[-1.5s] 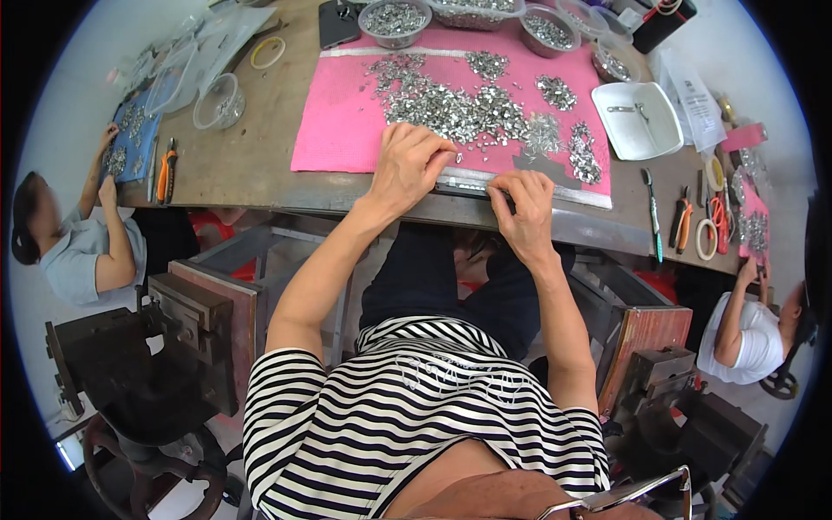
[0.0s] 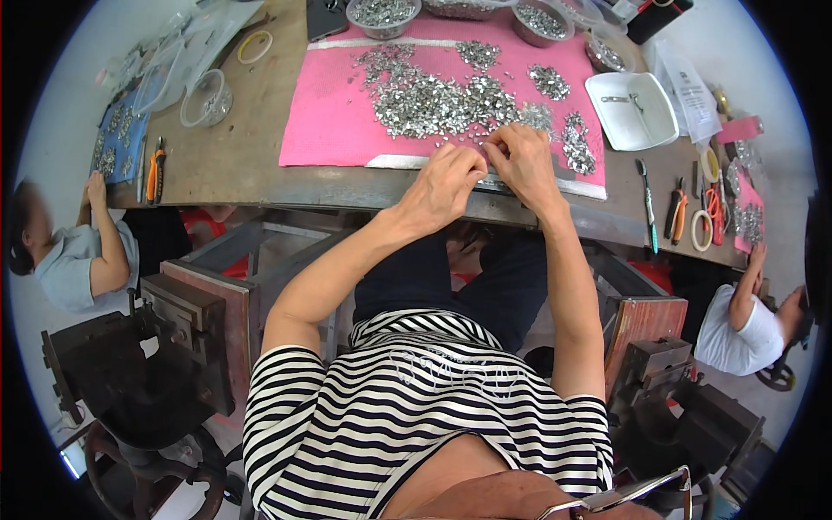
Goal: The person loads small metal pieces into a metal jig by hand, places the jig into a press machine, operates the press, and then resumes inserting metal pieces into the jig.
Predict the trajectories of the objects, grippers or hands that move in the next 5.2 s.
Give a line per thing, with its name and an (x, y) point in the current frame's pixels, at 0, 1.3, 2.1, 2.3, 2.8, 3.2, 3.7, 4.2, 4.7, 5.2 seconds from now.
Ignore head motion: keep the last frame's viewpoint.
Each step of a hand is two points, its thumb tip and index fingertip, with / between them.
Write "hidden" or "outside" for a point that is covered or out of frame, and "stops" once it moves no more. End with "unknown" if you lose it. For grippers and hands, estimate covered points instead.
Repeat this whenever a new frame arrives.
long metal jig: (491, 185) (460, 182) (468, 182) (472, 183) (486, 187) (494, 186) (494, 184) (490, 177) (507, 194) (648, 364)
left hand: (478, 173)/(477, 170) (445, 149)/(450, 143) (456, 146)/(453, 142) (474, 160)/(475, 155) (489, 182)/(492, 175) (490, 185)/(491, 178) (488, 188)/(491, 179) (477, 188)/(480, 149) (468, 181)/(475, 160) (663, 337)/(674, 334)
right hand: (487, 146)/(492, 142) (500, 183)/(505, 177) (512, 187)/(512, 175) (507, 189)/(511, 180) (512, 187)/(511, 179) (516, 183)/(517, 177) (516, 184)/(517, 178) (522, 187)/(532, 165) (538, 246)/(559, 216) (624, 386)/(634, 398)

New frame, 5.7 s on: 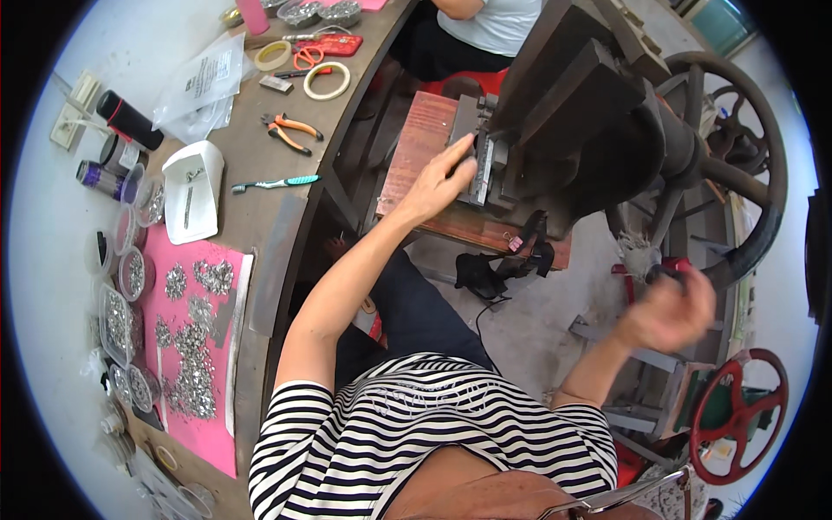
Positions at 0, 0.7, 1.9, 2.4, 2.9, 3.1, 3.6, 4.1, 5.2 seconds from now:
long metal jig: (482, 169) (497, 165) (495, 154) (498, 161) (335, 212) (273, 292) (252, 351) (248, 349) (245, 369)
left hand: (476, 167)/(471, 137) (504, 207)/(495, 143) (459, 123)/(461, 104) (483, 171)/(484, 148) (330, 232)/(315, 217) (275, 312)/(258, 303) (257, 366)/(241, 363) (244, 361)/(231, 356) (255, 376)/(227, 376)
right hand: (649, 271)/(677, 275) (769, 187)/(766, 191) (757, 199)/(779, 196) unknown

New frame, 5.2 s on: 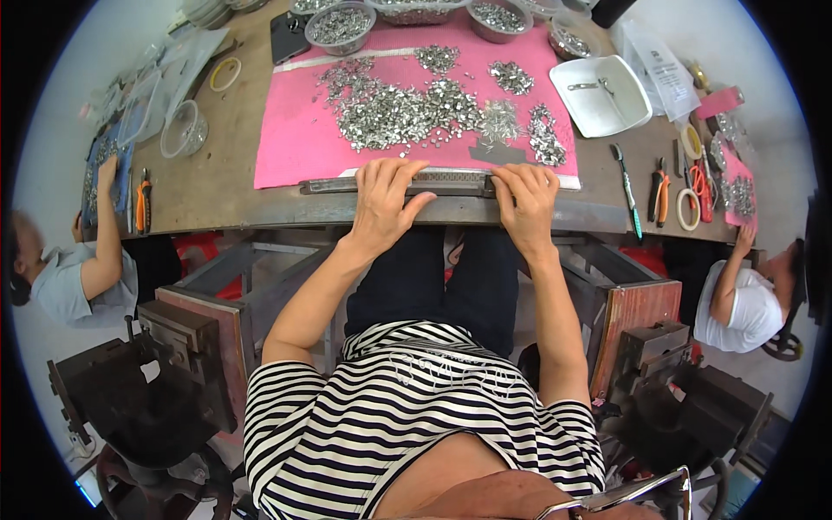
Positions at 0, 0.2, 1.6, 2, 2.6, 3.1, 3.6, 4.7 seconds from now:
long metal jig: (435, 183) (434, 183) (461, 188) (458, 186) (458, 189) (458, 189) (458, 188) (439, 187)
left hand: (428, 196)/(422, 162) (431, 195)/(421, 159) (452, 186)/(459, 177) (448, 186)/(454, 179) (449, 188)/(455, 182) (447, 187)/(455, 181) (452, 189)/(457, 181) (523, 111)/(524, 107)
right hand: (494, 181)/(497, 170) (489, 179)/(487, 170) (531, 161)/(533, 156) (574, 116)/(571, 109) (618, 83)/(613, 82) (626, 83)/(620, 82) (634, 84)/(630, 76) (562, 139)/(564, 140)

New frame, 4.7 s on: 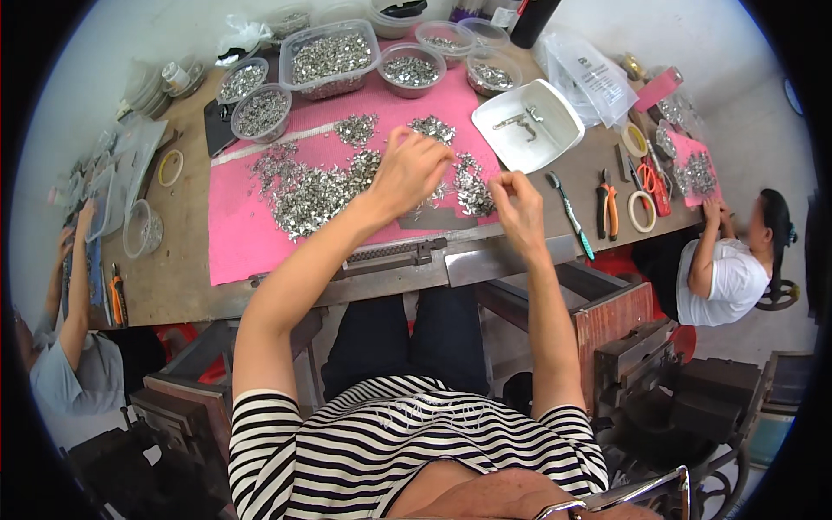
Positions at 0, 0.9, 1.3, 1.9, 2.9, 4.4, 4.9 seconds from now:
long metal jig: (377, 259) (371, 260) (388, 256) (387, 255) (396, 254) (380, 256) (380, 257)
left hand: (446, 165)/(447, 160) (397, 244)/(396, 238) (397, 252)/(394, 248) (395, 248)/(395, 245) (402, 252)/(398, 239) (385, 257)/(389, 249) (383, 254)/(387, 243)
right hand: (492, 183)/(495, 182) (416, 249)/(418, 244) (445, 225)/(445, 220) (486, 166)/(487, 163) (475, 205)/(476, 202) (424, 239)/(426, 232) (406, 250)/(407, 243)

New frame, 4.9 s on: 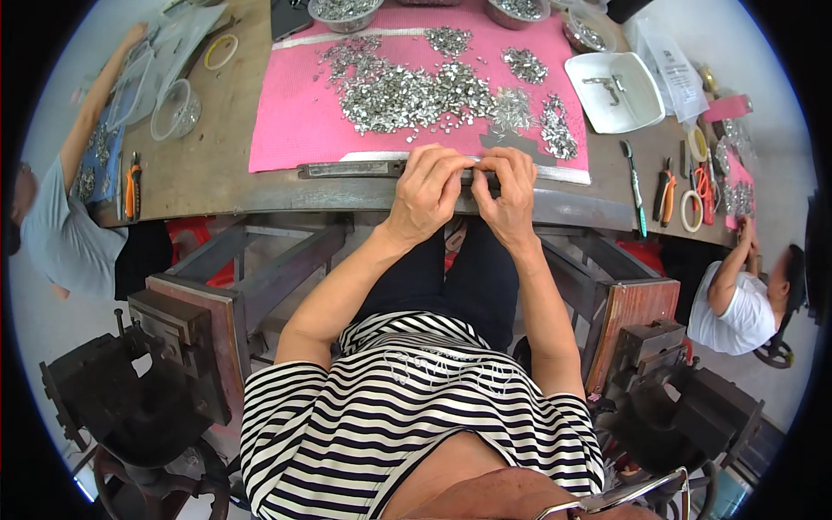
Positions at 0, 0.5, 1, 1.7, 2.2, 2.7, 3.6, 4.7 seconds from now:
long metal jig: (449, 173) (457, 171) (463, 172) (466, 172) (459, 172) (458, 172) (461, 171) (422, 170)
left hand: (454, 169)/(464, 158) (461, 170)/(467, 153) (465, 171)/(468, 164) (458, 173)/(464, 166) (461, 173)/(469, 164) (461, 168)/(466, 162) (468, 170)/(467, 160) (370, 144)/(369, 130)
right hand: (476, 172)/(481, 165) (498, 170)/(503, 165) (525, 175)/(529, 173) (552, 164)/(554, 156) (540, 152)/(543, 147) (538, 154)/(541, 153) (494, 168)/(499, 164) (487, 161)/(493, 154)

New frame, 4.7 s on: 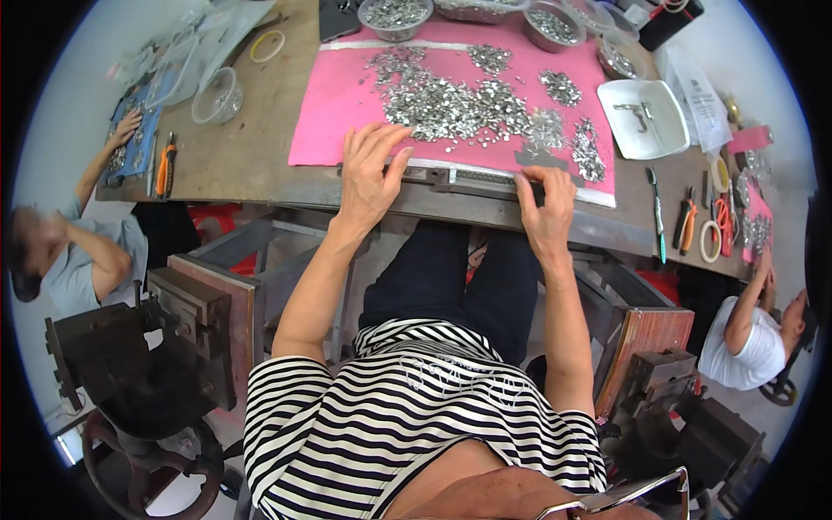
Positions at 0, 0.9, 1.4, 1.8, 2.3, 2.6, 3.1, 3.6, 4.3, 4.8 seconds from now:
left hand: (408, 151)/(409, 137) (433, 146)/(432, 141) (434, 145)/(433, 141) (454, 172)/(454, 166) (457, 175)/(455, 170) (450, 149)/(450, 141) (447, 148)/(442, 144) (469, 110)/(463, 108) (450, 146)/(447, 141) (455, 147)/(462, 132)
right hand: (518, 177)/(524, 171) (477, 143)/(478, 140) (481, 180)/(483, 174) (479, 180)/(478, 174) (474, 144)/(473, 139) (470, 144)/(473, 140) (469, 139)/(467, 133) (473, 145)/(473, 141) (478, 147)/(468, 135) (487, 148)/(478, 139)

